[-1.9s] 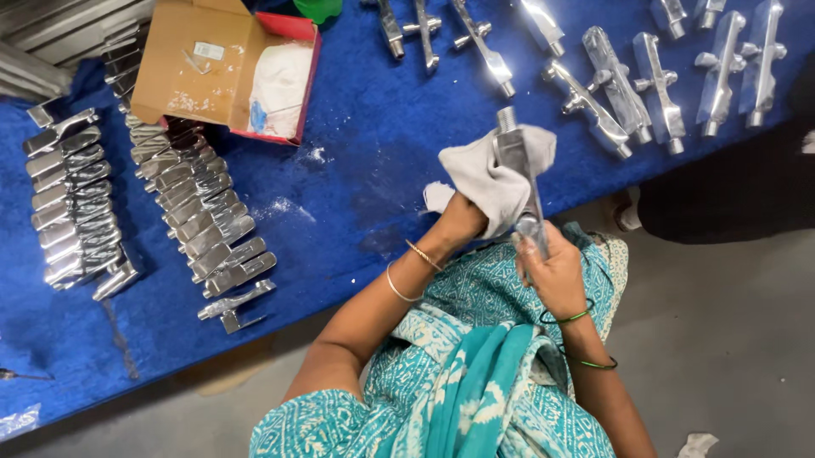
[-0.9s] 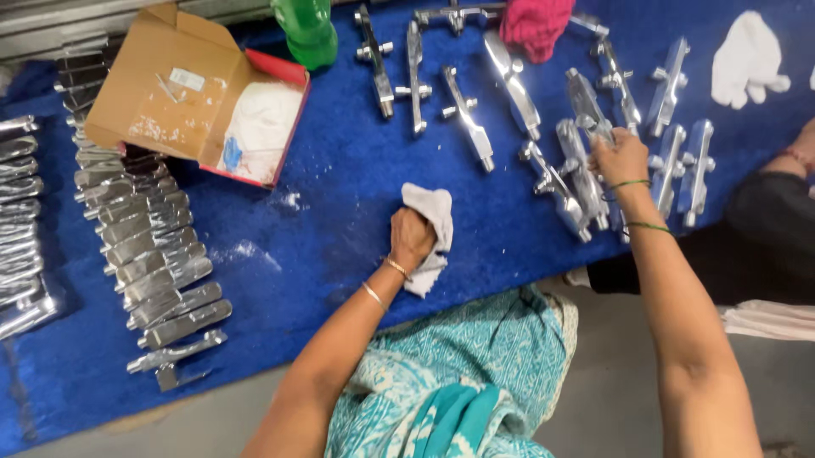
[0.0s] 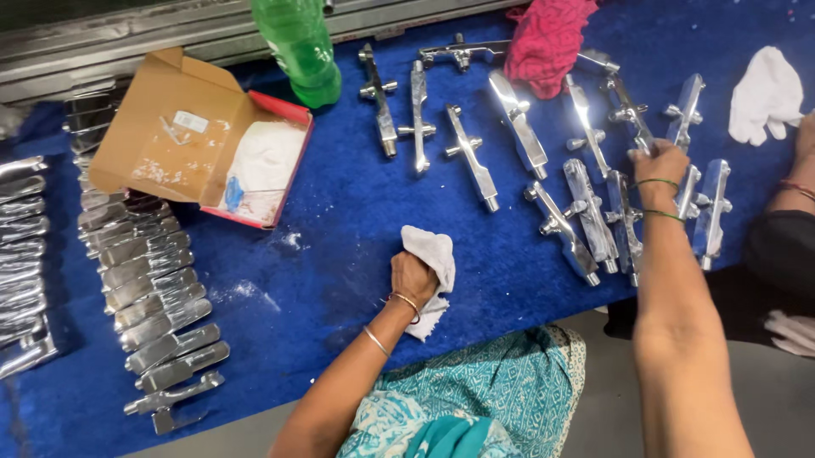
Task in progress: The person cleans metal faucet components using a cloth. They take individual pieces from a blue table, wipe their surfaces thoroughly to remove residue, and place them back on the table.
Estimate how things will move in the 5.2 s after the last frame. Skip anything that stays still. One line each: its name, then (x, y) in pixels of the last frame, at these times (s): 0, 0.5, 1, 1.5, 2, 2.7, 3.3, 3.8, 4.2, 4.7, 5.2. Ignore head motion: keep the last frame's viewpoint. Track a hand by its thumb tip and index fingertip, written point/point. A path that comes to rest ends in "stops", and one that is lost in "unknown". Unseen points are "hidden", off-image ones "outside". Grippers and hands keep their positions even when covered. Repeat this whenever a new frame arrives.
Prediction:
grey cleaning cloth: (430, 271) (414, 253) (398, 217) (411, 199) (413, 198) (352, 206) (362, 201) (214, 169) (253, 133) (230, 149) (309, 194)
chrome faucet body: (630, 114) (502, 207) (448, 260) (454, 245) (458, 248) (433, 249) (421, 259) (422, 258) (420, 259) (423, 261) (434, 265)
left hand: (440, 251)/(435, 248) (422, 225)/(415, 215) (431, 237)/(426, 206) (429, 207)/(425, 177) (431, 210)/(427, 181) (341, 196)/(337, 177) (354, 213)/(368, 192) (229, 182)/(225, 159) (266, 152)/(263, 137) (212, 151)/(222, 131) (287, 192)/(302, 164)
right hand: (629, 149)/(648, 143) (521, 234)/(538, 223) (450, 282)/(462, 265) (458, 285)/(470, 268) (456, 286)/(469, 269) (453, 280)/(470, 263) (453, 283)/(471, 263) (454, 284)/(472, 266) (455, 286)/(471, 268) (458, 285)/(474, 264) (455, 287)/(448, 294)

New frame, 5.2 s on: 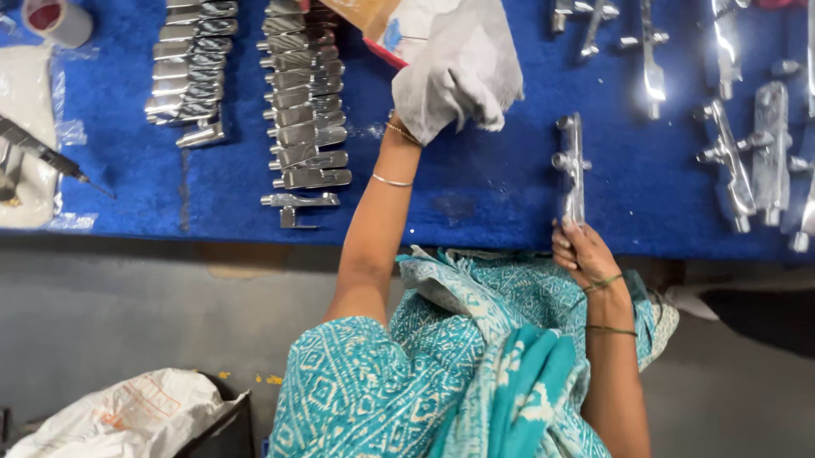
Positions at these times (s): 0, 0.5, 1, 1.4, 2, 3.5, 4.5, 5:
grey cleaning cloth: (461, 74) (504, 116) (553, 130) (590, 146) (602, 144) (574, 131) (568, 130) (536, 122)
chrome faucet body: (573, 172) (632, 169) (608, 176) (585, 213) (604, 217) (648, 226) (631, 238) (637, 175)
left hand: (442, 65)/(465, 40) (505, 102)/(531, 83) (562, 137)/(582, 121) (588, 149)/(602, 126) (604, 156)/(619, 132) (574, 132)/(591, 113) (570, 127)/(585, 110) (527, 135)/(544, 124)
right hand: (568, 219)/(557, 224) (598, 233)/(602, 232) (589, 242)/(615, 232) (558, 257)/(553, 249) (571, 266)/(571, 263) (619, 291)/(609, 283) (609, 297)/(601, 298) (633, 221)/(655, 224)

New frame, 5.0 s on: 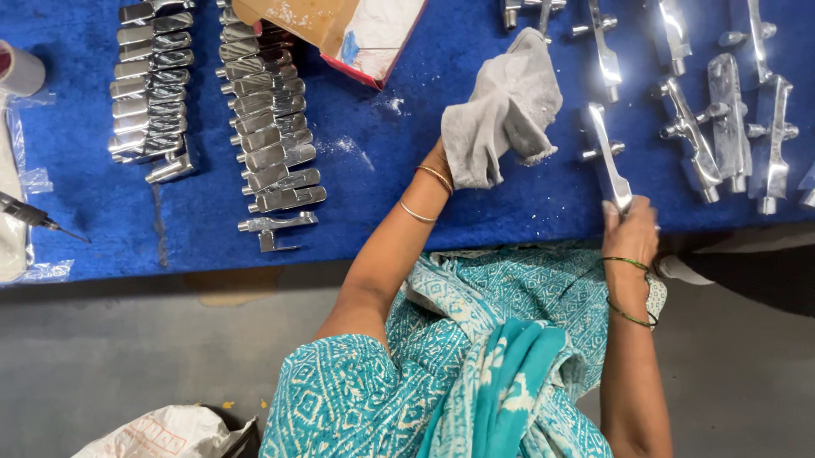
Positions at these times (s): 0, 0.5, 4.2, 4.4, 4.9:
grey cleaning cloth: (503, 112) (534, 85) (483, 155) stops
small blue scoop: (349, 47) (349, 47) hidden (455, 100) (471, 151)
left hand: (496, 126)/(512, 113) (524, 107)/(541, 98) unknown
right hand: (609, 201)/(631, 202) (553, 160)/(541, 141) (524, 259)/(530, 235) (518, 262)/(521, 235) (511, 269)/(510, 243)

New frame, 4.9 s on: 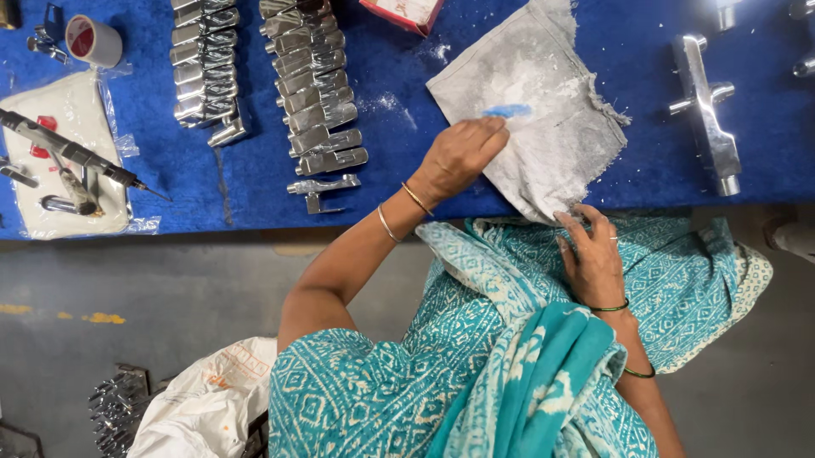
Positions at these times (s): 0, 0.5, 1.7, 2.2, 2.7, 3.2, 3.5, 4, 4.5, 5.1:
small blue scoop: (507, 112) outside outside (545, 99) (540, 94) (480, 53) (451, 33) outside stops
left hand: (492, 141)/(500, 132) outside outside (528, 69)/(530, 63) (523, 69)/(532, 59) (412, 11)/outside outside (471, 0)/outside (470, 7)/outside (483, 40)/(484, 22)
right hand: (562, 242)/(560, 213) (604, 224)/(619, 193) (608, 221)/(618, 187) stops

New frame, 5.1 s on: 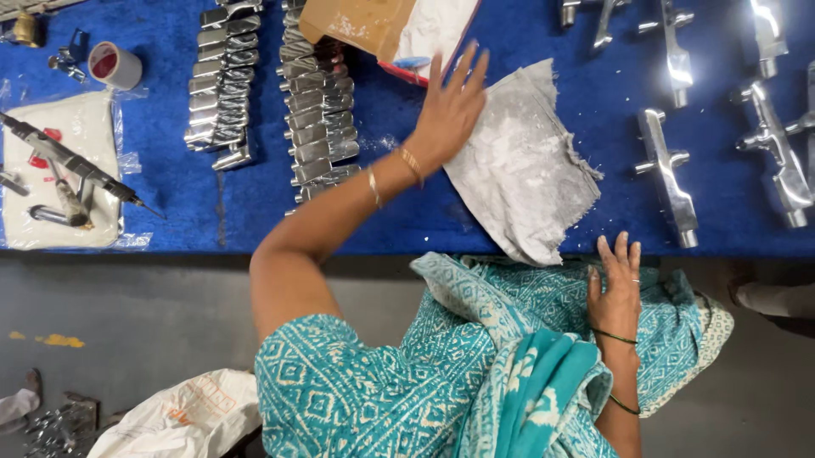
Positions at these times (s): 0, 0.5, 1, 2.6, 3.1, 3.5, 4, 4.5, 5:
grey cleaning cloth: (520, 163) (520, 163) (520, 163) (520, 163) (520, 163) (522, 160) (554, 180) (551, 175) (559, 208)
green plastic bottle: hidden hidden (523, 68) hidden hidden hidden hidden hidden outside
left hand: (479, 104)/(481, 89) (517, 15)/outside (526, 75)/(510, 48) (523, 9)/outside (497, 64)/(498, 54) (461, 132)/(449, 115) (518, 247)/(550, 219) (534, 134)/(538, 99) (523, 214)/(526, 197)
right hand: (592, 271)/(600, 240) (598, 270)/(599, 238) (597, 272)/(598, 241) (596, 280)/(598, 247) (602, 273)/(604, 241) (542, 279)/(548, 248) (537, 274)/(526, 259) (546, 277)/(533, 259) (538, 294)/(525, 272)

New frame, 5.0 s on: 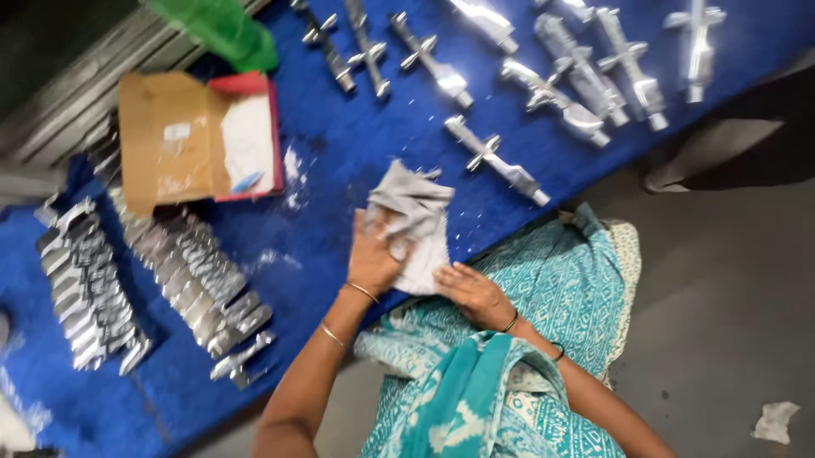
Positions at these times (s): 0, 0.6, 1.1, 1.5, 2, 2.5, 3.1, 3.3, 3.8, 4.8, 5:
grey cleaning cloth: (413, 226) (411, 221) (403, 216) (404, 220) (400, 215) (412, 205) (396, 209) (382, 205) (345, 211) (361, 201) (369, 203)
left hand: (408, 238)/(406, 221) (422, 260)/(425, 232) (386, 198)/(386, 174) (384, 187)/(378, 164) (389, 200)/(383, 169) (418, 232)/(421, 201) (395, 195)/(386, 165) (359, 170)/(349, 161) (295, 221)/(306, 198) (366, 206)/(362, 184) (378, 196)/(375, 173)
right hand: (459, 295)/(436, 283) (450, 292)/(433, 281) (453, 293)/(435, 282) (452, 293)/(435, 282) (451, 290)/(435, 280) (450, 284)/(436, 276) (449, 282)/(437, 276) (450, 280)/(436, 273) (444, 276)/(429, 269) (513, 192)/(532, 174) (512, 191)/(529, 194)

